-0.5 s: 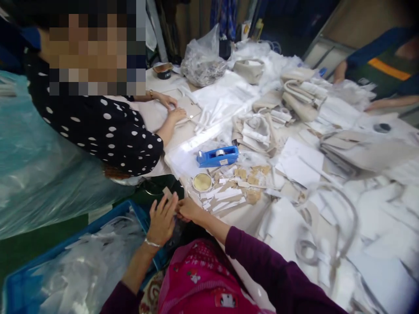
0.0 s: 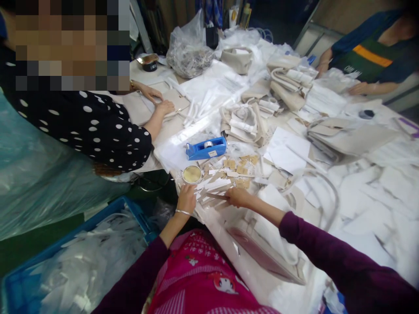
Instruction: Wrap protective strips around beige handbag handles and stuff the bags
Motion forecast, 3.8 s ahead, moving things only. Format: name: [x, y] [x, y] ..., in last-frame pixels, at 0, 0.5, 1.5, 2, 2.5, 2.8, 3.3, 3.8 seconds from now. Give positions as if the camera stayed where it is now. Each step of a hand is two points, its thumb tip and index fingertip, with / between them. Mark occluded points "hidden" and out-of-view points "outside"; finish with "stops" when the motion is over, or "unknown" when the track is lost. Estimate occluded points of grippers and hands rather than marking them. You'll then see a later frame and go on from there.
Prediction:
first bunch of cardboard strips: [216, 196] [226, 197] hidden hidden hidden hidden hidden hidden
second bunch of cardboard strips: hidden hidden [186, 185] [130, 198] [134, 201] [125, 203] [130, 198] [190, 205]
left hand: [195, 195]/[199, 187] [218, 192]/[214, 183] [189, 182]/[191, 182] [85, 205]/[113, 190] [132, 204]/[133, 188] [130, 200]/[136, 193] [71, 212]/[104, 198] [166, 190]/[164, 181]
right hand: [230, 201]/[227, 203] [240, 204]/[236, 202] [190, 189]/[188, 193] [144, 198]/[146, 204] unknown

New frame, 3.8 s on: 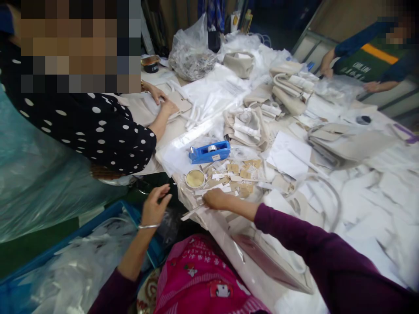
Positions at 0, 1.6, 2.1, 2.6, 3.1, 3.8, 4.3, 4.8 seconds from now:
second bunch of cardboard strips: [194, 211] [241, 187] hidden hidden hidden hidden hidden hidden
third bunch of cardboard strips: hidden hidden [182, 195] [111, 182] [143, 212] [125, 202] [130, 198] [168, 223]
left hand: [171, 196]/[169, 187] [222, 194]/[220, 187] [186, 182]/[184, 181] [91, 219]/[121, 201] [140, 217]/[141, 201] [127, 199]/[141, 192] [88, 223]/[113, 208] [142, 199]/[139, 191]
right hand: [209, 205]/[207, 206] [250, 199]/[246, 201] [181, 196]/[183, 197] [118, 198]/[124, 201] [134, 206]/[137, 207] [129, 206]/[136, 208] [136, 206]/[138, 211] [186, 215]/[187, 215]

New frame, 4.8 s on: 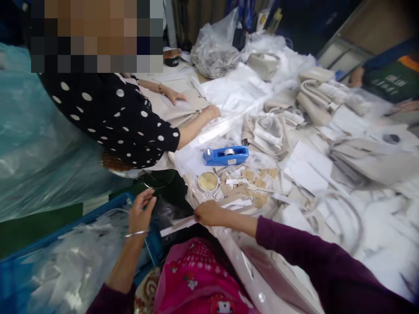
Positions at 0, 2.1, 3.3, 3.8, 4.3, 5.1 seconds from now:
third bunch of cardboard strips: [179, 226] hidden hidden hidden outside outside

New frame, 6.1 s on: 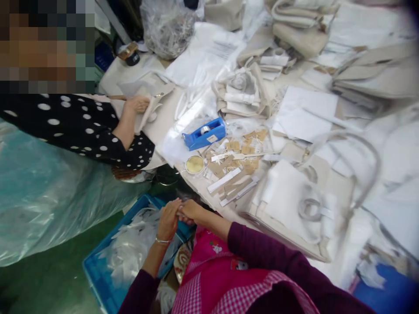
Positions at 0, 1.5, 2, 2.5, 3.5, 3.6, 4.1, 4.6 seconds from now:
left hand: [178, 213]/[182, 203] [193, 184]/[192, 178] [238, 195]/[236, 173] [239, 188]/[236, 179] [241, 192]/[241, 187] [242, 192]/[242, 188] [220, 169]/[218, 171] [262, 182]/[261, 165]

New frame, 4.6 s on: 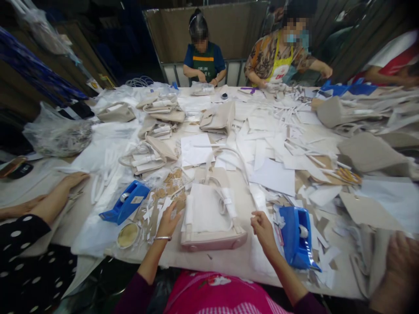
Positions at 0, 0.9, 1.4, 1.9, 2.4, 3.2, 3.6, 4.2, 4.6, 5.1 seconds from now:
long beige handbag strap in plastic sleeve: [240, 161] [222, 153] [212, 171] [226, 179] [235, 201] [167, 196] [180, 190] [194, 187] [194, 183] [199, 176]
left hand: [181, 213]/[177, 200] [194, 191]/[193, 182] [206, 170]/[215, 176] [206, 174]/[209, 169] [196, 174]/[208, 177] [171, 215]/[176, 210] [191, 219]/[197, 215] [195, 232]/[200, 216] [201, 221]/[196, 207] [204, 208]/[195, 194]
right hand: [252, 218]/[251, 218] [212, 162]/[206, 164] [215, 170]/[210, 169] [232, 194]/[236, 191] [232, 228]/[227, 226] [196, 239]/[195, 250] [206, 221]/[202, 223] [206, 227]/[197, 221] [203, 218]/[203, 219] [201, 206]/[204, 208]

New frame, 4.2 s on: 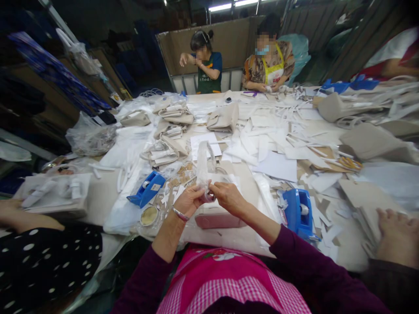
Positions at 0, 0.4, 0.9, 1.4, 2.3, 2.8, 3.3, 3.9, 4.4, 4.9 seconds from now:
long beige handbag strap in plastic sleeve: [205, 167] [204, 164] [208, 158] [206, 156] [204, 155] [205, 162] [206, 168] [208, 175] [210, 178] [210, 179]
left hand: [208, 190]/[211, 182] [212, 184]/[207, 177] [214, 178]/[206, 169] [208, 159]/[215, 160] [201, 153]/[209, 157] unknown
right hand: [216, 192]/[208, 189] [213, 183]/[213, 185] [212, 177]/[214, 179] [212, 175]/[210, 177] [203, 172]/[203, 173] unknown

